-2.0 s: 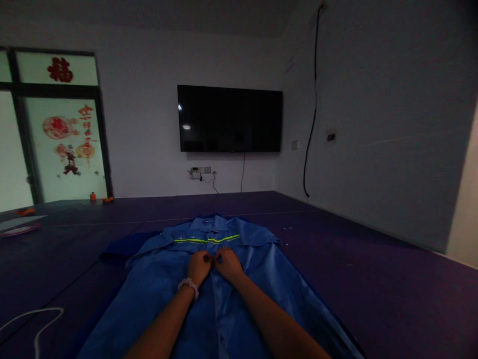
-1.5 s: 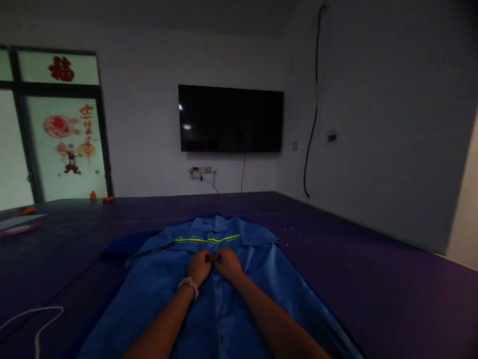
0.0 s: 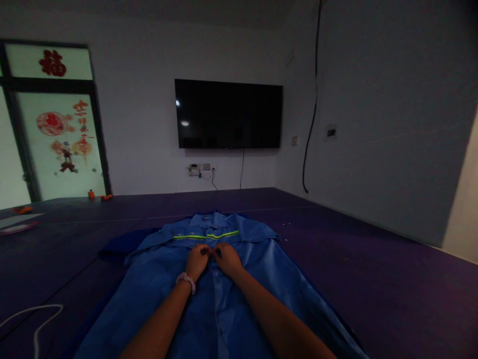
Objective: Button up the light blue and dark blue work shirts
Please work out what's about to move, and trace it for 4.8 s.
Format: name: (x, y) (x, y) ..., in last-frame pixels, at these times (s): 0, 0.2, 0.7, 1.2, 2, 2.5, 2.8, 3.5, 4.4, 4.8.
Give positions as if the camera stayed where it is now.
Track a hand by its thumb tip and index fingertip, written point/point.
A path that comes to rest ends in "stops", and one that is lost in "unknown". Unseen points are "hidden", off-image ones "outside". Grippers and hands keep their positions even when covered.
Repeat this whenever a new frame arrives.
left hand: (210, 252)/(213, 252) (210, 252)/(213, 252) (206, 253)/(207, 247) stops

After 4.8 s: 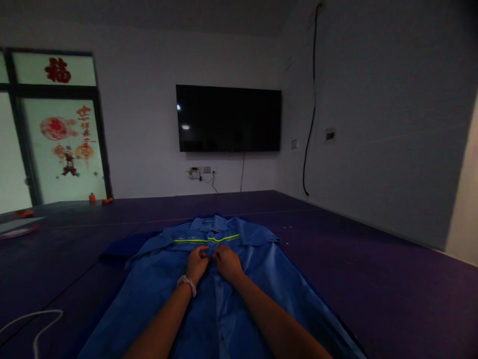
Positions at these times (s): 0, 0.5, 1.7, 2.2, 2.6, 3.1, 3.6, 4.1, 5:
left hand: (208, 260)/(209, 248) (208, 261)/(210, 249) (211, 262)/(212, 252) (211, 264)/(212, 253) (214, 261)/(214, 252) (214, 285)/(217, 270) (212, 295)/(217, 276) (215, 293)/(215, 282) (216, 280)/(214, 283)
right hand: (216, 257)/(214, 258) (216, 256)/(213, 259) (218, 257)/(214, 260) (217, 259)/(214, 261) (217, 258)/(214, 263) (222, 281)/(211, 284) (211, 294)/(220, 293) (222, 293)/(224, 299) (220, 282)/(218, 290)

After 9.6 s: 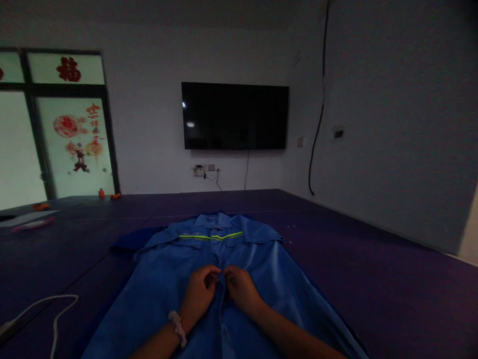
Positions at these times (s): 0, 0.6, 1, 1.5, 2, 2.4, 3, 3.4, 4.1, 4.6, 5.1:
left hand: (215, 279)/(222, 275) (215, 281)/(222, 274) (213, 283)/(226, 268) (216, 284)/(225, 280) (211, 283)/(219, 284) (211, 282)/(219, 283) (211, 283)/(219, 283) (209, 281)/(218, 282) stops
right hand: (229, 281)/(220, 280) (230, 280)/(220, 281) (230, 280)/(221, 279) (228, 280)/(220, 280) (225, 278)/(220, 281) (225, 270)/(222, 280) (226, 270)/(223, 282) (224, 274)/(222, 279) (225, 275)/(222, 277) (225, 275)/(222, 278) (225, 280)/(221, 279)

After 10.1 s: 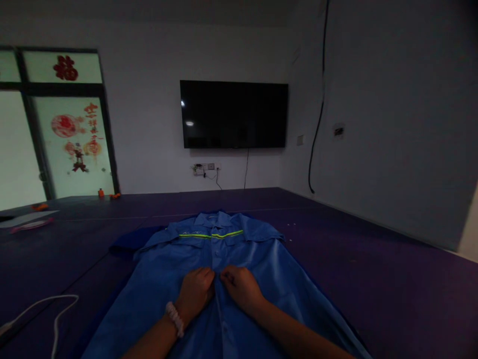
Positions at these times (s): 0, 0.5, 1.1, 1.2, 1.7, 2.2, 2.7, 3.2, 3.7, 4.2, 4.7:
light blue work shirt: (218, 277) (218, 277) (218, 276) (218, 277) (219, 278) (219, 279) (219, 279) (219, 280) (220, 287) (219, 292) (219, 293)
left hand: (206, 282)/(211, 287) (207, 282)/(213, 286) (207, 281)/(214, 283) (207, 281)/(214, 284) (209, 285)/(216, 288) (210, 289)/(217, 288) (209, 286)/(216, 290) (213, 295)/(217, 293) (218, 333)/(220, 341) (225, 349)/(230, 348) (222, 340)/(225, 344)
right hand: (223, 278)/(220, 281) (224, 277)/(221, 283) (223, 279)/(221, 285) (224, 279)/(221, 285) (225, 281)/(223, 287) (224, 282)/(222, 287) (224, 280)/(221, 285) (226, 282)/(222, 286) (219, 352)/(237, 352) (240, 344)/(242, 348) (235, 337)/(242, 344)

